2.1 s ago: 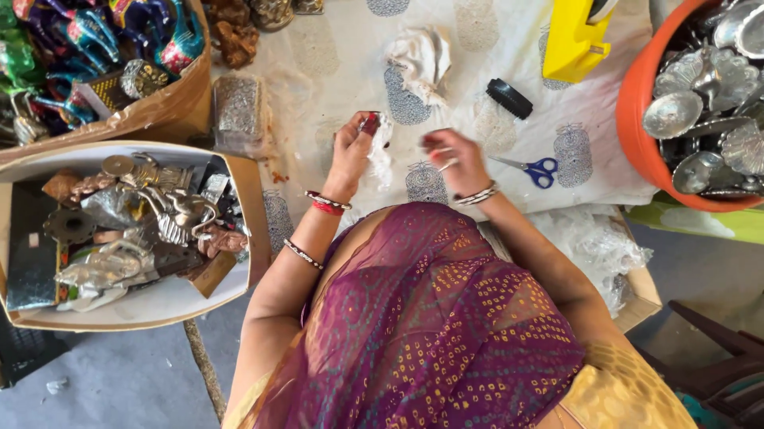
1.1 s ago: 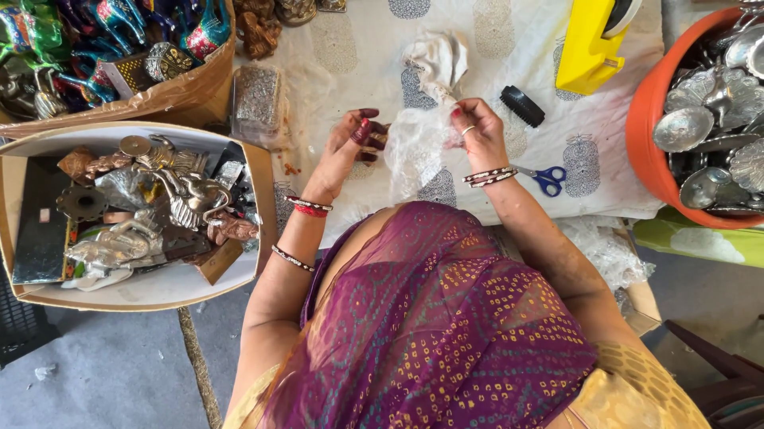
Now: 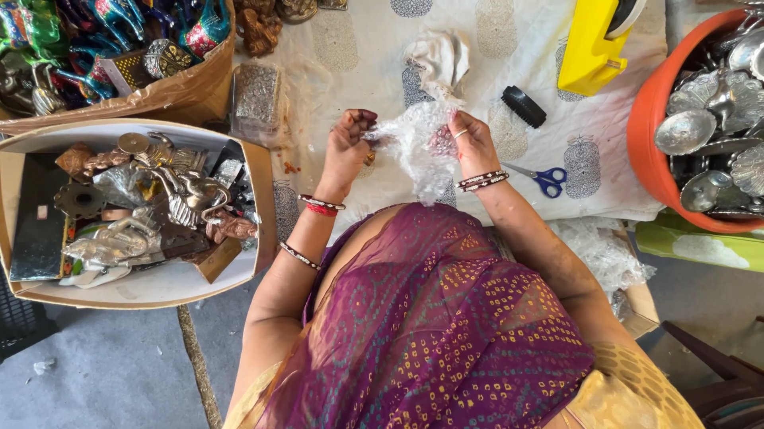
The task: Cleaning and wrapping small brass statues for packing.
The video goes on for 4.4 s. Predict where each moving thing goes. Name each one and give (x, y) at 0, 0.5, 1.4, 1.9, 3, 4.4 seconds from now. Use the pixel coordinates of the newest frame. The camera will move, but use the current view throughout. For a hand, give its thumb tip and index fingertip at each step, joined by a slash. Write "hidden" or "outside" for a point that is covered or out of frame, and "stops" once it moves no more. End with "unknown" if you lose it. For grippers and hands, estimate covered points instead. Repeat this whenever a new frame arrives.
clear bubble wrap piece: (420, 143) (421, 128) (419, 136) (409, 147) (413, 124) (436, 144)
left hand: (368, 142)/(373, 121) (419, 160)/(411, 124) (395, 125)/(371, 115) (391, 151)/(400, 110) (411, 142)/(395, 115) unknown
right hand: (452, 115)/(438, 129) (435, 123)/(435, 139) (427, 129)/(430, 135) (406, 156)/(411, 120) (438, 106)/(430, 105) (460, 119)/(455, 132)

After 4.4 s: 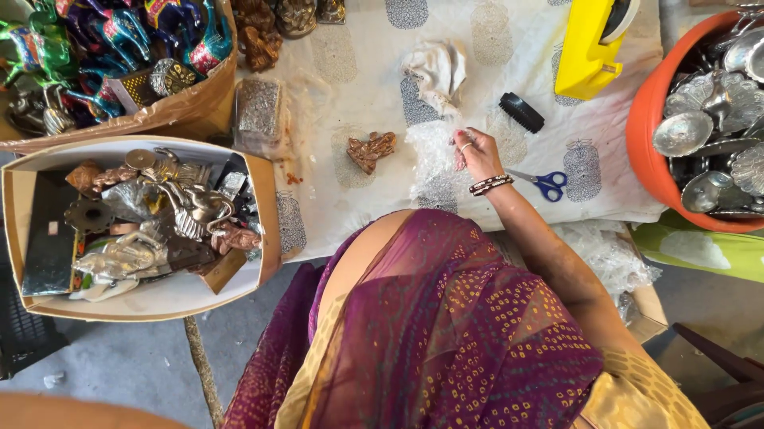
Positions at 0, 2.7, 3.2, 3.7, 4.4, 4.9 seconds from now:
clear bubble wrap piece: (433, 155) (419, 159) (418, 159) (419, 154) (418, 144) (423, 141)
right hand: (457, 131)/(452, 143) (446, 138)/(443, 149) (445, 140)/(441, 152) (449, 134)/(444, 148) (449, 128)/(441, 142) (435, 141)/(437, 121)

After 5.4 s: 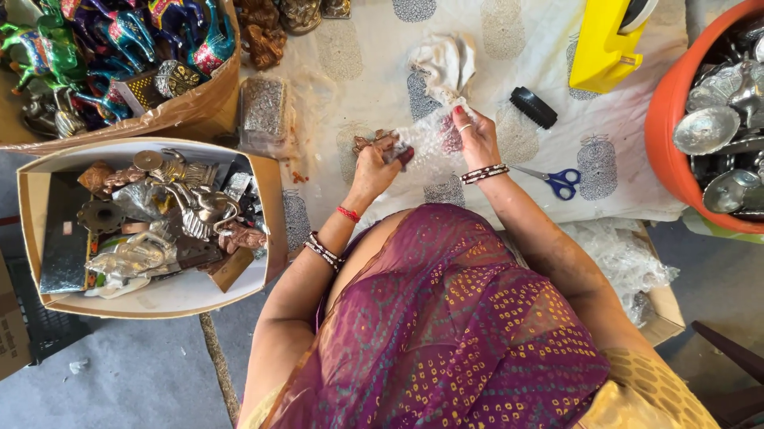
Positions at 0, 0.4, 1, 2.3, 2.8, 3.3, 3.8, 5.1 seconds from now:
clear bubble wrap piece: (426, 139) (421, 149) (412, 142) (352, 161) (355, 158) (366, 143) (424, 113) (428, 125)
small copper-brown statue: (369, 143) hidden hidden (389, 147) (415, 119) (445, 107) (437, 109) (422, 132)
left hand: (409, 152)/(402, 145) (401, 131)/(401, 135) (396, 149)/(401, 141) (313, 144)/(326, 139) (321, 142)/(327, 143) (359, 159)/(353, 116) (390, 145)/(387, 107) (418, 150)/(413, 116)
right hand: (458, 108)/(444, 115) (444, 111)/(440, 127) (438, 119)/(431, 134) (398, 163)/(384, 122) (430, 132)/(427, 103) (417, 132)/(428, 107) (441, 111)/(438, 110) (446, 124)/(453, 125)

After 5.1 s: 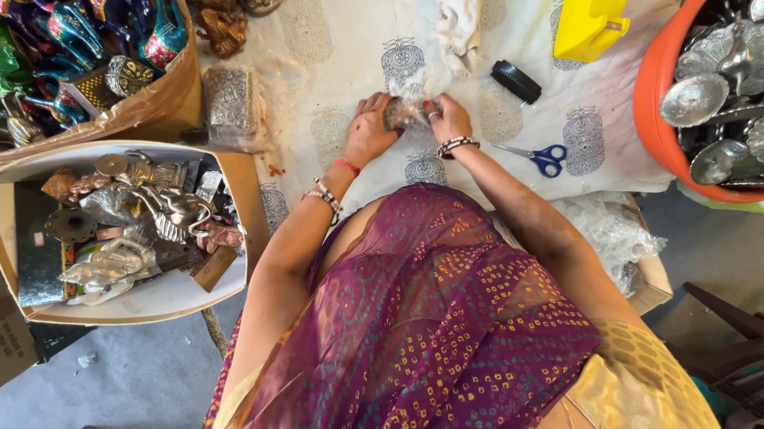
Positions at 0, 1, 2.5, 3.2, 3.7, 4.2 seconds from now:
clear bubble wrap piece: (409, 104) (407, 132) (397, 125) (395, 111) (391, 114) (381, 115)
left hand: (400, 130)/(392, 95) (413, 167)/(416, 160) (393, 142)/(393, 104) (389, 122)/(375, 112) (391, 136)/(382, 139) (388, 123)/(402, 125)
right hand: (428, 102)/(436, 103) (431, 114)/(436, 123) (406, 140)/(406, 108) (409, 118)/(407, 120) (414, 112)/(408, 121) (408, 124)/(400, 129)

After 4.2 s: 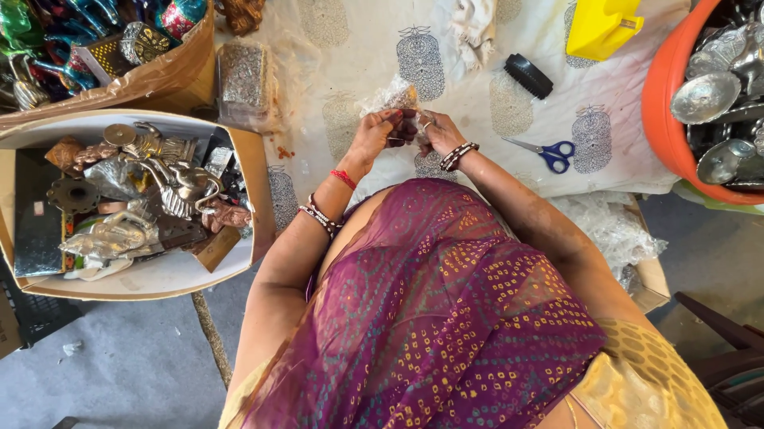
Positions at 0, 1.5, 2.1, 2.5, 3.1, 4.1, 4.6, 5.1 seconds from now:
clear bubble wrap piece: (392, 105) (395, 115) (375, 112) (375, 115) (381, 110) (373, 103) (381, 109) (418, 111)
small copper-brown statue: (400, 107) (395, 117) (377, 112) (375, 116) (382, 113) (378, 105) (381, 111) (421, 112)
left hand: (399, 113)/(412, 116) (404, 123)/(395, 101) (377, 106)/(370, 100) (382, 114)/(371, 102) (386, 121)/(379, 100) (373, 105)/(371, 94) (382, 125)/(371, 100) (399, 123)/(398, 106)
right hand: (418, 116)/(409, 121) (412, 125)/(401, 127) (397, 146)/(401, 108) (399, 123)/(402, 108) (401, 131)/(397, 126) (413, 122)/(416, 120) (401, 123)/(408, 97) (411, 130)/(420, 92)

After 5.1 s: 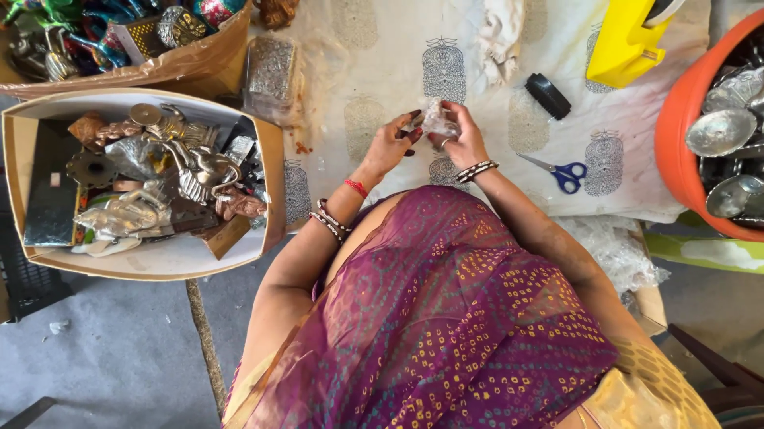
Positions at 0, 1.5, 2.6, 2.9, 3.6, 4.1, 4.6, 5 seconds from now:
clear bubble wrap piece: (437, 120) (431, 156) (421, 127) (423, 125) (420, 127) (424, 124) (424, 126) (428, 131)
small copper-brown statue: (438, 122) hidden (421, 127) (423, 125) (420, 129) (424, 125) (424, 127) (428, 132)
left hand: (418, 130)/(417, 114) (429, 165)/(435, 142) (414, 140)/(414, 124) (413, 136)/(413, 124) (412, 138)/(414, 128) (420, 145)/(417, 126) (422, 144)/(420, 124) (422, 154)/(422, 123)
right hand: (428, 138)/(441, 102) (439, 150)/(426, 134) (433, 132)/(420, 119) (430, 132)/(430, 112) (430, 138)/(427, 129) (441, 137)/(432, 126) stops

